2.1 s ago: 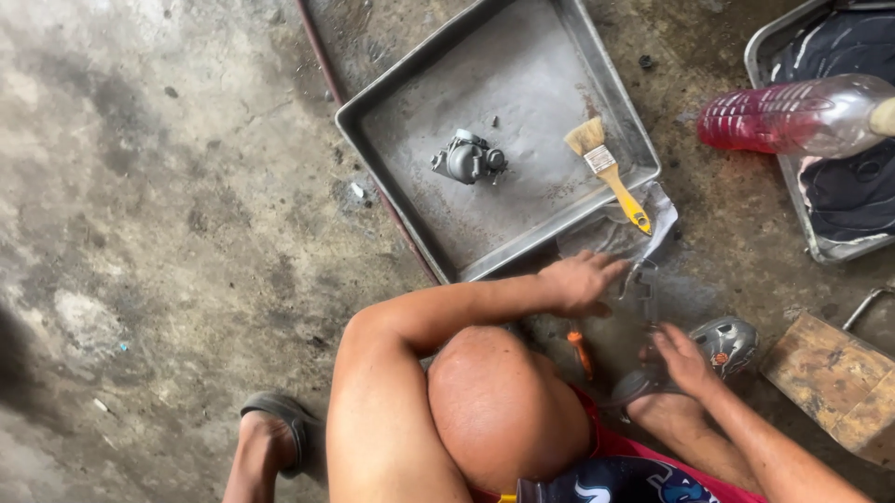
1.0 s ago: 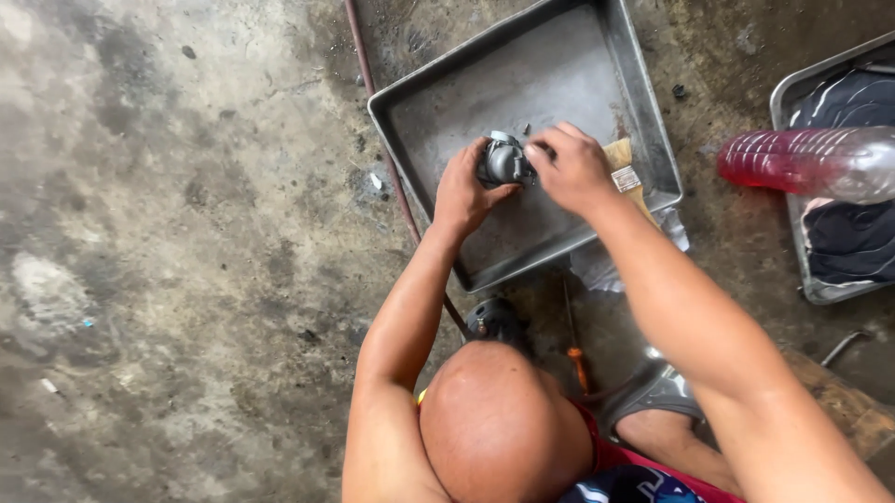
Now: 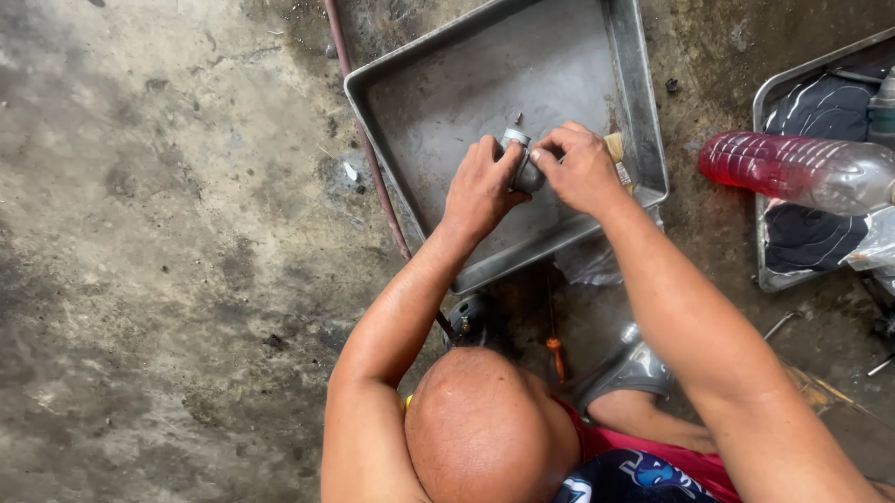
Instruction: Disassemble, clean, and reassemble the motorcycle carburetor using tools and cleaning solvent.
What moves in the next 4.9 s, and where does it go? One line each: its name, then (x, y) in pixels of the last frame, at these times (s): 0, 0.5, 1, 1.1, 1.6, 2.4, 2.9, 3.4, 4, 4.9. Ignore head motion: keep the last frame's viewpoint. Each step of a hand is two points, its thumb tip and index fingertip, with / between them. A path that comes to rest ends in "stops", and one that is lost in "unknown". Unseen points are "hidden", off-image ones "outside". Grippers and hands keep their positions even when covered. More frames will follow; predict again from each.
orange-handled screwdriver: (554, 344) (554, 344) (554, 344) (554, 344) (554, 344) (554, 344) (585, 300) (649, 210) (576, 167) (673, 142)
small metal screw: hidden hidden (552, 149) (527, 96) stops
left hand: (523, 202)/(516, 148) (521, 202)/(515, 148) (520, 203)/(516, 148) (523, 203)/(514, 148) (525, 199)/(537, 135) (527, 197)/(532, 141) stops
right hand: (536, 153)/(537, 150) (537, 158)/(537, 153) (557, 150)/(555, 140) (545, 150)/(556, 124) (521, 192)/(537, 147) (648, 203)/(667, 176) (541, 343)/(546, 329) (648, 219)/(635, 208) (555, 160)/(564, 160) (710, 140)/(708, 133)

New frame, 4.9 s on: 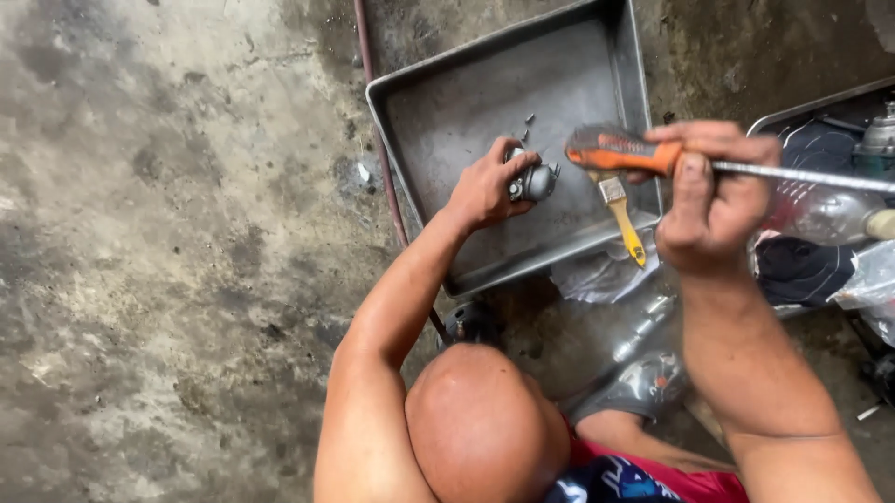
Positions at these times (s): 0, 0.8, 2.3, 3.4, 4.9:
metal carburetor body: (522, 177) (512, 188) (484, 164) (457, 152) (457, 152)
metal carburetor float bowl: (538, 182) (533, 190) (620, 212) (553, 209) (531, 213)
yellow carburetor float: hidden hidden (494, 170) (460, 160) (460, 160)
orange-handled screwdriver: (668, 158) (552, 349) stops
left hand: (530, 207)/(536, 161) (538, 224)/(534, 164) (496, 202)/(496, 144) (521, 238)/(509, 211) (519, 205)/(520, 201)
right hand: (701, 154)/(700, 147) (541, 217)/(533, 170) (607, 239)/(631, 186) (554, 237)/(565, 188) (606, 239)/(614, 247)

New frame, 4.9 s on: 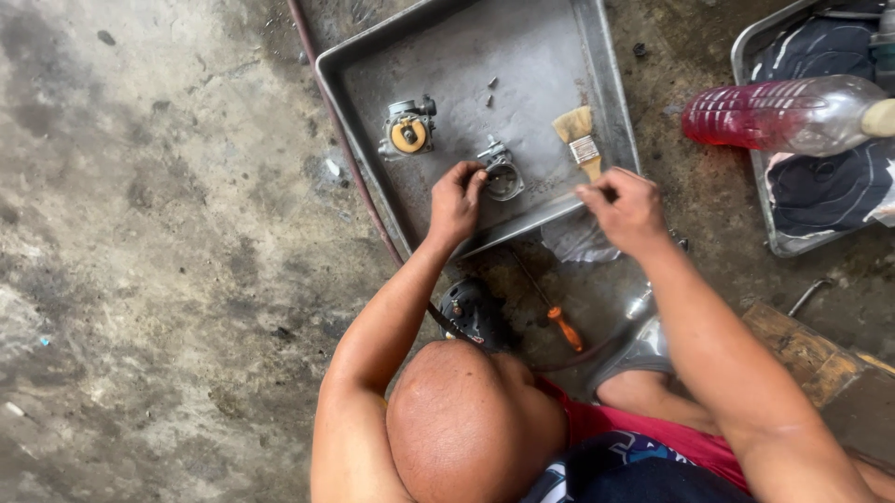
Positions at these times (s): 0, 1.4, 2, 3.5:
plastic bottle of red solvent: (786, 116) (546, 120) (530, 273) (442, 252)
left hand: (484, 172)/(486, 169) (571, 164)/(530, 60) (525, 321)/(569, 236) (480, 269)/(461, 201)

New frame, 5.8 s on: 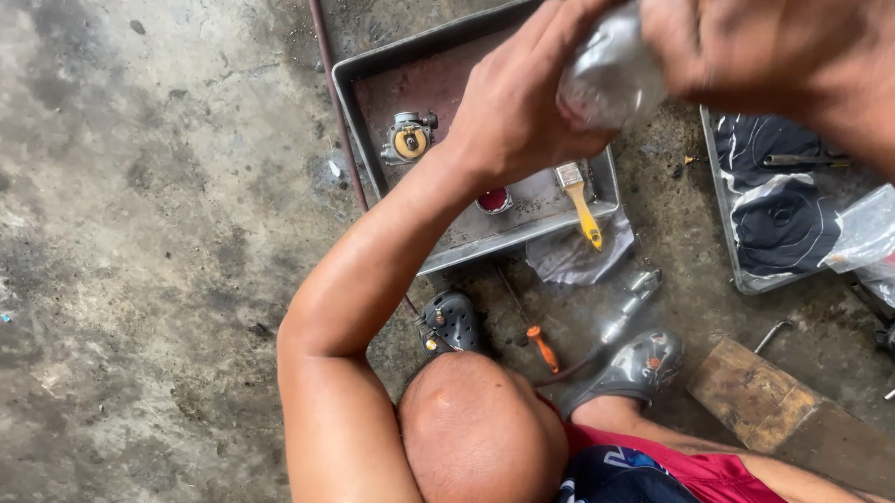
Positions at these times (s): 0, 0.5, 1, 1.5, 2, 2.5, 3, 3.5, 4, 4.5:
yellow carburetor float: (410, 141) (410, 141) (410, 141) (410, 141) (403, 136) (402, 133) stops
plastic bottle of red solvent: (613, 73) (672, 67) (695, 44) (708, 30) (685, 53) stops
left hand: (602, 138)/outside (676, 123)/outside (502, 211)/(482, 155) (409, 183)/(379, 147) (428, 166)/(388, 131) (429, 156)/(395, 133) (424, 151)/(397, 130) stops

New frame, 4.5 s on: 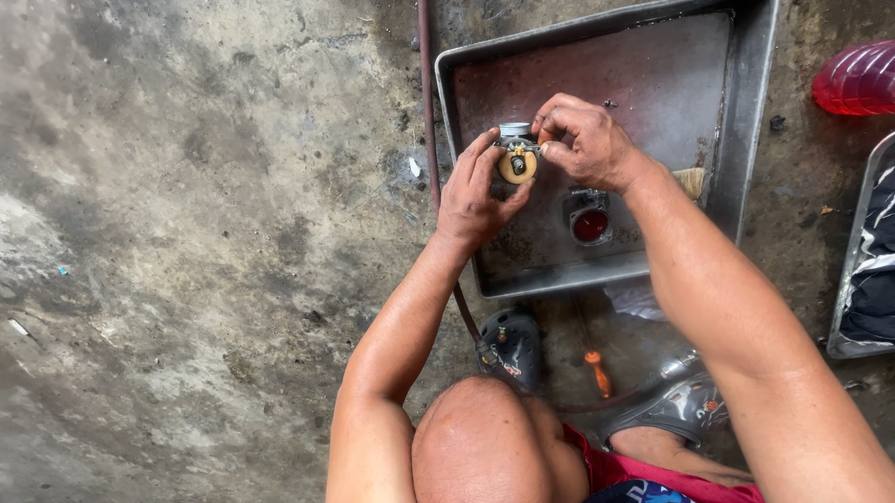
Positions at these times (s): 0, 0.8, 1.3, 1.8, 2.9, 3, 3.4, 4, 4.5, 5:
yellow carburetor float: (517, 165) (518, 169) (562, 215) (622, 242) (660, 253) (656, 250) (612, 222) (671, 143) (689, 137) (686, 153)
plastic bottle of red solvent: (856, 80) (856, 80) (856, 80) (856, 80) (856, 80) (856, 80) (841, 100) (820, 129) (791, 188) (824, 219)
thin metal float pin: (538, 148) (569, 138) (603, 139) (636, 140) (636, 140) (636, 140) (636, 140) hidden hidden hidden
left hand: (530, 174)/(505, 151) (527, 181)/(500, 156) (561, 225)/(541, 192) (620, 252)/(601, 221) (640, 240)/(647, 223) (637, 238)/(644, 223) (596, 212)/(601, 204) (663, 132)/(660, 125) (674, 123)/(682, 113) (678, 136)/(681, 131)
right hand: (541, 145)/(548, 146) (575, 138)/(574, 145) (663, 170)/(664, 170) (636, 238)/(634, 207) (676, 238)/(676, 213) (682, 238)/(682, 208) unknown

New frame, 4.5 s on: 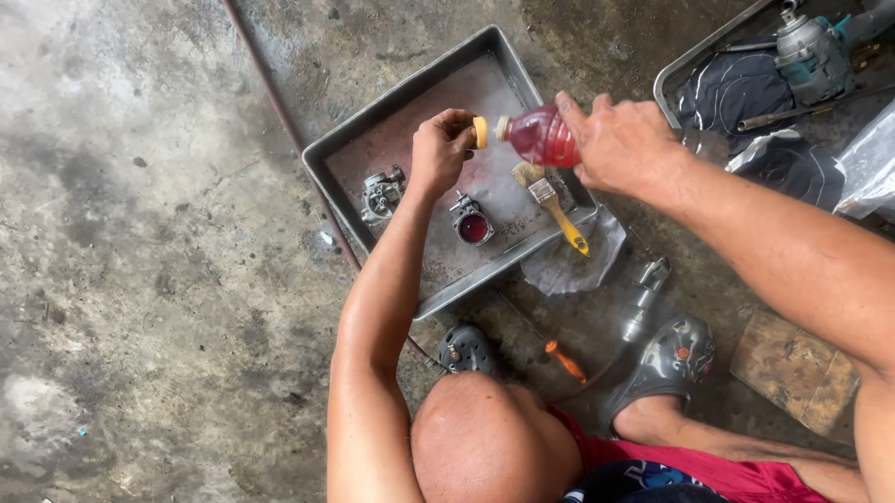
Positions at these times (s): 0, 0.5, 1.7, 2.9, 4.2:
yellow carburetor float: (480, 133) (475, 142) (481, 144) (463, 149) (418, 135)
plastic bottle of red solvent: (594, 138) (607, 147) (655, 131) (650, 47) (650, 47)
metal air blow gun with hose: (646, 296) (646, 296) (646, 296) (646, 296) (597, 281)
left hand: (475, 129)/(478, 121) (475, 135)/(476, 132) (475, 141)/(477, 129) (456, 149)/(458, 140) (420, 134)/(416, 126)
right hand: (574, 170)/(561, 97) (573, 178)/(550, 102) (610, 130)/(579, 78) unknown

